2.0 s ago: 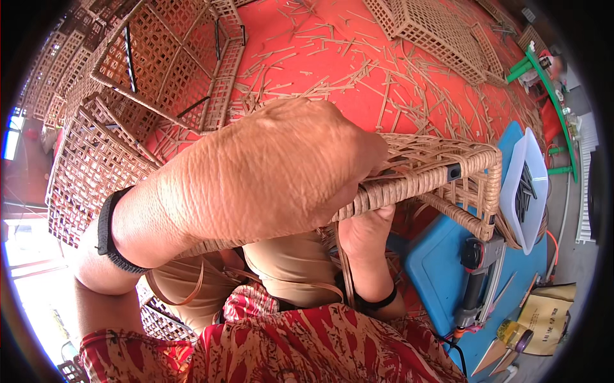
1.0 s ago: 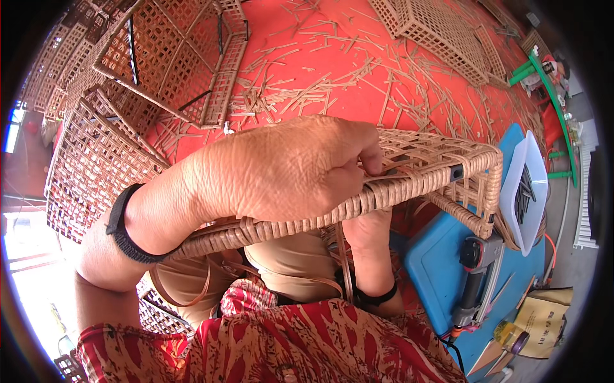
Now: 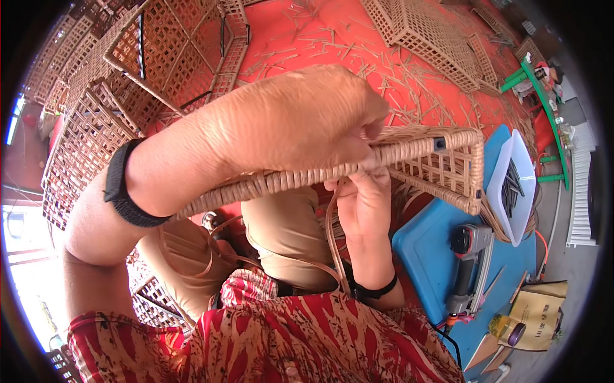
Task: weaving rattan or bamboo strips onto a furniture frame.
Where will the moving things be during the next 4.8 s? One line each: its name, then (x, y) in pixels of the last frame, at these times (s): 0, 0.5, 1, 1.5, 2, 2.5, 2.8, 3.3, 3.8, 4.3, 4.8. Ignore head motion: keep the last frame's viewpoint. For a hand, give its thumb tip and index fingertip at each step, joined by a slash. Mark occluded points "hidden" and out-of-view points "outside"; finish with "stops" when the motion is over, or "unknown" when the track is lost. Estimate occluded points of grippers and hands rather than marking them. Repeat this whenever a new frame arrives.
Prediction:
woven rattan furniture frame: (355, 168) (307, 134) (256, 122) (255, 114) (263, 105) (255, 105) (254, 102) (253, 100) (259, 102) (261, 89) (258, 86)
long rattan weaving strips: (331, 225) (339, 145) (361, 199) (355, 175) (381, 149) (319, 164) (331, 40) (382, 148) (341, 127) (336, 97) (341, 73)
left hand: (355, 147)/(358, 134) outside (368, 379)/(373, 368) (147, 69)/(146, 76) (159, 59)/(154, 78) (158, 62)/(157, 66) (162, 54)/(157, 67) (162, 48)/(154, 66) (159, 55)/(157, 66) (163, 42)/(163, 43) (167, 30)/(161, 42)
right hand: (353, 162)/(355, 155) (333, 136)/(324, 129) (382, 87)/(327, 92) (360, 212)/(351, 211) (364, 303)/(365, 300) (325, 79)/(350, 54) (335, 41)/(325, 51) (360, 285)/(363, 281) (339, 65)/(359, 51) (334, 151)/(333, 155) (329, 104)/(331, 95)

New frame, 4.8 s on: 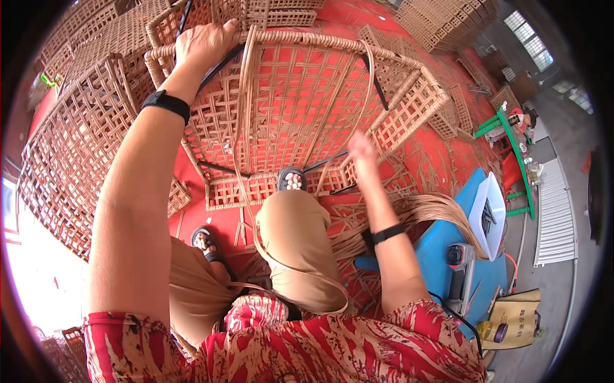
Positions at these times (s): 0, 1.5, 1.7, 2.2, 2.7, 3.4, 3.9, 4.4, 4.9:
woven rattan furniture frame: (293, 110) (298, 110) (295, 105) (308, 116) (313, 122) (306, 91) (302, 64) (298, 40) (321, 118)
long rattan weaving strips: (363, 115) (301, 98) (301, 117) (309, 188) (296, 191) (293, 177) (320, 159) (433, 152) (348, 54)
left hand: (237, 26)/(218, 36) (239, 35)/(227, 43) (243, 24)/(222, 47) (340, 52)/(329, 37) (351, 62)/(351, 49) (286, 52)/(284, 33) (240, 6)/outside (160, 83)/(161, 80) (257, 156)/(254, 152)
right hand: (352, 140)/(351, 132) (263, 105)/(260, 111) (278, 125)/(280, 137) (295, 197)/(292, 207) (287, 193)/(285, 200) (293, 187)/(294, 188) (325, 146)/(328, 149) (495, 38)/(491, 31) (364, 26)/(373, 19)

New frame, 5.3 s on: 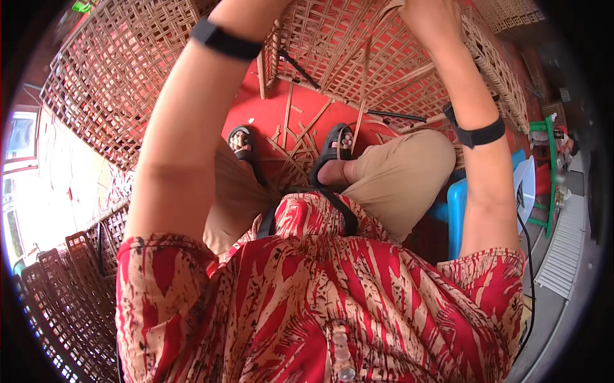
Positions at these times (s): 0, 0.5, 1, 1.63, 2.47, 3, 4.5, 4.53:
woven rattan furniture frame: (369, 57) (380, 58) (384, 57) (375, 53) (382, 49) (379, 50) (385, 41) (388, 41)
long rattan weaving strips: (386, 14) (388, 33) (394, 34) (379, 13) (404, 52) (398, 54) (425, 77) (426, 74)
right hand: outside (388, 24)/(397, 8) (404, 24)/(406, 9) outside (405, 45)/(412, 27) (406, 45)/(411, 27) (443, 86)/(441, 71) (443, 85)/(442, 71)

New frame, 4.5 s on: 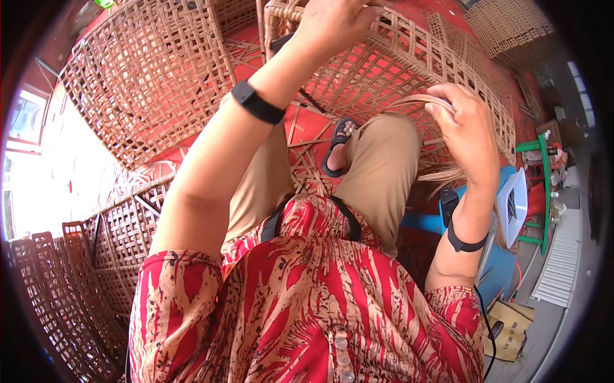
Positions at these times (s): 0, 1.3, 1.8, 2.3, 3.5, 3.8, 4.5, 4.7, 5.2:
woven rattan furniture frame: (393, 67) (391, 67) (391, 67) (391, 67) (391, 67) (391, 67) (391, 67) (391, 67) (389, 84)
long rattan weaving strips: (423, 98) (464, 158) (439, 153) (467, 180) (380, 169) (295, 104) (390, 131) (392, 105) (361, 138)
left hand: (379, 16)/(377, 8) (438, 139)/(433, 139) (349, 144)/(341, 144) (305, 156)/(302, 150) (374, 131)/(385, 117) (307, 5)/(341, 17) (347, 165)/(342, 175) (336, 123)/(328, 119) (296, 3)/outside
right hand: (437, 106)/(437, 94) (446, 140)/(467, 107) unknown

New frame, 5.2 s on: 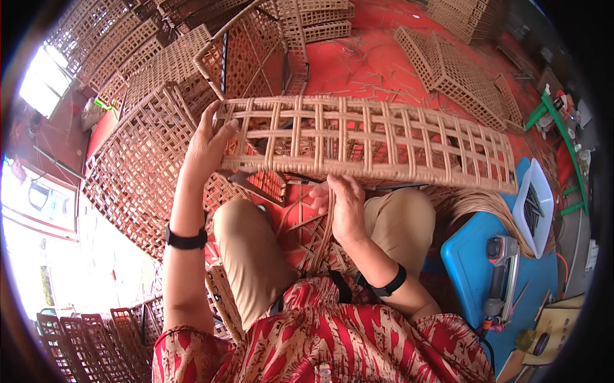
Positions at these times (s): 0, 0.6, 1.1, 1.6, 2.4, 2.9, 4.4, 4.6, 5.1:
woven rattan furniture frame: (360, 144) (359, 193) (359, 196) stops
long rattan weaving strips: (328, 220) (321, 251) (322, 249) (324, 241) (322, 222) (321, 219) (328, 253) stops
left hand: (234, 125)/(221, 107) (226, 177)/(211, 148) (303, 165)/(311, 139) (315, 171)/(326, 153) (325, 173)/(323, 155) (324, 173)/(321, 157) (323, 170)/(336, 157) (324, 171)/(336, 157) (326, 170)/(329, 155)
right hand: (335, 174)/(325, 174) (319, 210)/(316, 194) (333, 204)/(317, 197) (327, 203)/(319, 196) (319, 200)/(315, 192) (329, 190)/(324, 188) (333, 190)/(326, 188) (335, 189)/(328, 189) (329, 192)/(323, 182)

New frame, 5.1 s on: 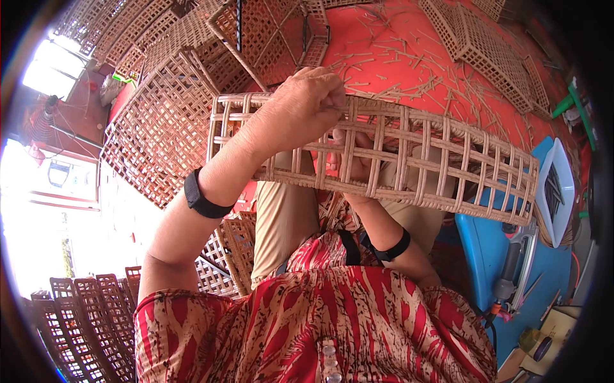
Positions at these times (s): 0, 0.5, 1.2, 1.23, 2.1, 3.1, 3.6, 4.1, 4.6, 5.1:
woven rattan furniture frame: (369, 148) (370, 148) (286, 139) (286, 139) (319, 144) (320, 169) (362, 122) (352, 97) (348, 86) (370, 92)
long rattan weaving strips: (331, 203) (332, 201) (321, 44) (330, 46) (389, 105) (384, 136) (389, 65) (361, 46) (348, 125) (352, 134)
left hand: (332, 112)/(336, 98) (335, 97)/(334, 86) unknown
right hand: (339, 139)/(334, 130) (334, 134)/(330, 126) outside outside (430, 97)/(409, 88) (382, 108)/(382, 103) (369, 63)/(366, 64) (348, 51)/(343, 53) outside (340, 102)/(343, 98)

